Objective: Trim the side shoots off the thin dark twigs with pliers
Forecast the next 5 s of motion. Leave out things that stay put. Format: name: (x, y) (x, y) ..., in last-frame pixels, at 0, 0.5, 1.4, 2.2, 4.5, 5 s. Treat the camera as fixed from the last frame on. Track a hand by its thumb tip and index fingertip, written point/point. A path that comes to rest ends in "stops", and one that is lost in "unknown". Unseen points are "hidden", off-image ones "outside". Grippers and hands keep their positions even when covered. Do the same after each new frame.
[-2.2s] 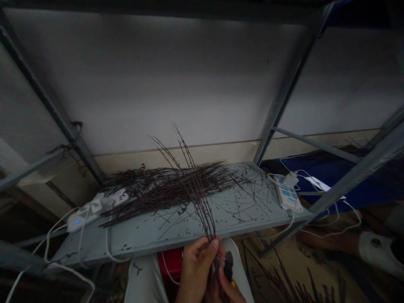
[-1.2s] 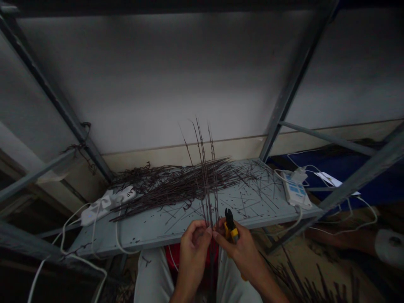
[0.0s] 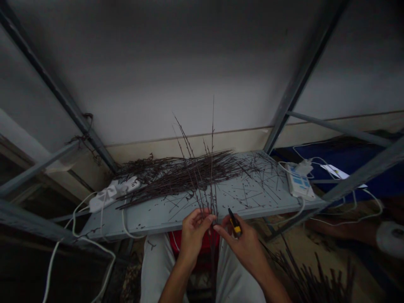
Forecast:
yellow and black cutting pliers: (235, 226) (229, 208) (236, 205) (222, 193) (226, 170) (224, 168)
bunch of thin dark twigs: (209, 206) (209, 204) (205, 202) (204, 204) (204, 192) (204, 193)
right hand: (216, 225)/(223, 225) (221, 220)/(228, 204) (218, 204)/(221, 200) (207, 201)/(209, 189) (208, 170)/(211, 171) (207, 171)/(211, 169)

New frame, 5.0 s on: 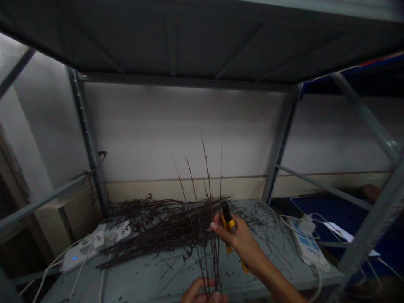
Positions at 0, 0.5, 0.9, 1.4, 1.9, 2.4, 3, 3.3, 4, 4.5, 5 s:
yellow and black cutting pliers: (229, 223) (230, 222) (231, 222) (231, 222) (240, 219) (233, 222) (231, 219) (235, 220) (233, 224) (237, 241) outside
bunch of thin dark twigs: (210, 252) (214, 249) (216, 244) (216, 248) (208, 248) (209, 243) (208, 233) (206, 236) (214, 256) (219, 269) (221, 277)
right hand: (212, 224)/(216, 222) (213, 221)/(216, 222) (212, 225)/(216, 223) (213, 224)/(217, 224) (228, 219)/(228, 207) (235, 219)/(225, 207) (224, 217)/(221, 212) (216, 218)/(217, 214) (216, 226)/(219, 223) (222, 242)/(225, 236) outside

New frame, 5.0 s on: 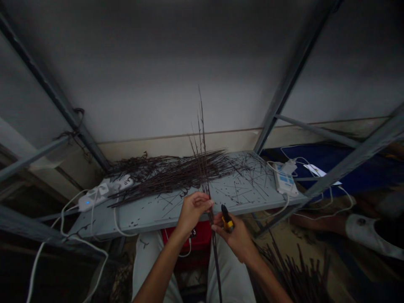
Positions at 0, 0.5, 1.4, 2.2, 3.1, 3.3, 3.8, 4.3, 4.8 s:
yellow and black cutting pliers: (227, 221) (233, 226) (237, 207) (242, 189) (244, 209) (243, 204) (248, 194) (250, 186) (248, 185)
bunch of thin dark twigs: (210, 205) (216, 211) (222, 206) (226, 219) (228, 215) (229, 214) (228, 214) (228, 211) (229, 210)
left hand: (214, 201)/(210, 200) (217, 212)/(213, 206) (221, 210)/(221, 209) (231, 227)/(220, 216) (235, 230)/(224, 220) (235, 230)/(223, 221) (236, 232)/(222, 223) stops
right hand: (214, 224)/(216, 219) (219, 225)/(220, 223) (225, 203)/(225, 204) (228, 185)/(230, 185) (229, 209)/(232, 207) (229, 202)/(233, 201) (231, 191)/(236, 192) (234, 183)/(237, 183) (232, 182)/(235, 181)

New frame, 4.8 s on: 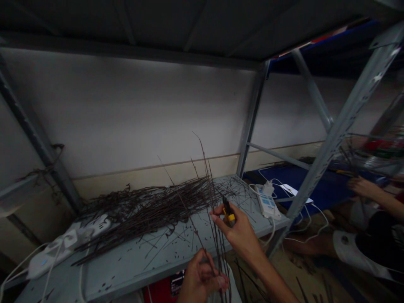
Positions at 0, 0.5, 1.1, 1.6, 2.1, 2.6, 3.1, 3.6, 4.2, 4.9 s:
yellow and black cutting pliers: (229, 215) (231, 214) (233, 213) (226, 213) (231, 207) (226, 194) (227, 188) (232, 192) (230, 187) (232, 183)
bunch of thin dark twigs: (215, 247) (211, 234) (205, 237) (206, 233) (205, 225) (199, 223) (202, 220) (209, 213) (206, 212) (198, 209)
left hand: (225, 277)/(212, 266) (214, 232)/(213, 235) (213, 225)/(210, 219) (212, 229)/(213, 227) (209, 222)/(209, 219) (207, 225)/(207, 221) (210, 221)/(212, 216) (216, 199)/(217, 194) (212, 201)/(214, 200) (206, 201)/(207, 200)
right hand: (215, 214)/(218, 213) (214, 213)/(217, 210) (222, 228)/(222, 203) (220, 214)/(216, 198) (213, 210)/(214, 206) (208, 198)/(210, 195) (210, 188)/(211, 189) (214, 191)/(215, 194) (226, 188)/(226, 177) (218, 185)/(223, 184)

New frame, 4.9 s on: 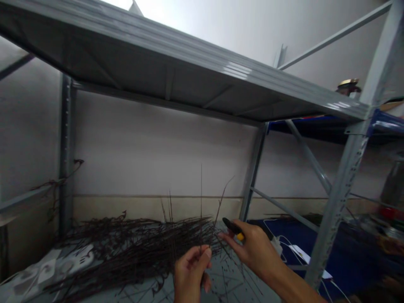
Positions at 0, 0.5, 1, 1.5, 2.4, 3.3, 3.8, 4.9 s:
yellow and black cutting pliers: (237, 233) (239, 208) (242, 218) (242, 216) (235, 227) (222, 233) (229, 231) (227, 230)
bunch of thin dark twigs: (201, 258) (201, 263) (201, 268) (200, 273) (193, 262) (192, 264) (188, 259) (190, 262)
right hand: (223, 233)/(228, 232) (231, 219)/(238, 206) (242, 233)/(245, 219) (243, 228)/(246, 216) (227, 235)/(235, 230) (231, 236)/(228, 238) (220, 242)/(228, 234) (215, 242)/(225, 237)

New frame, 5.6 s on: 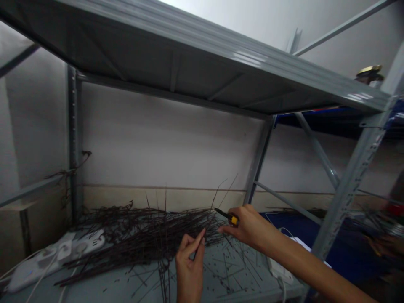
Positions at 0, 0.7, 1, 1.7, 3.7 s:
yellow and black cutting pliers: (232, 219) (228, 219) (229, 218) (237, 201) (202, 234)
bunch of thin dark twigs: (196, 249) (195, 251) (196, 252) (199, 250) (192, 226)
left hand: (206, 240)/(203, 229) (205, 241)/(204, 230) (205, 243)/(204, 232) (208, 246)/(205, 235) (171, 218)/(164, 214)
right hand: (218, 227)/(231, 226) (214, 220)/(227, 224) (216, 215)/(227, 225) (224, 207)/(238, 211) (190, 231)/(190, 244)

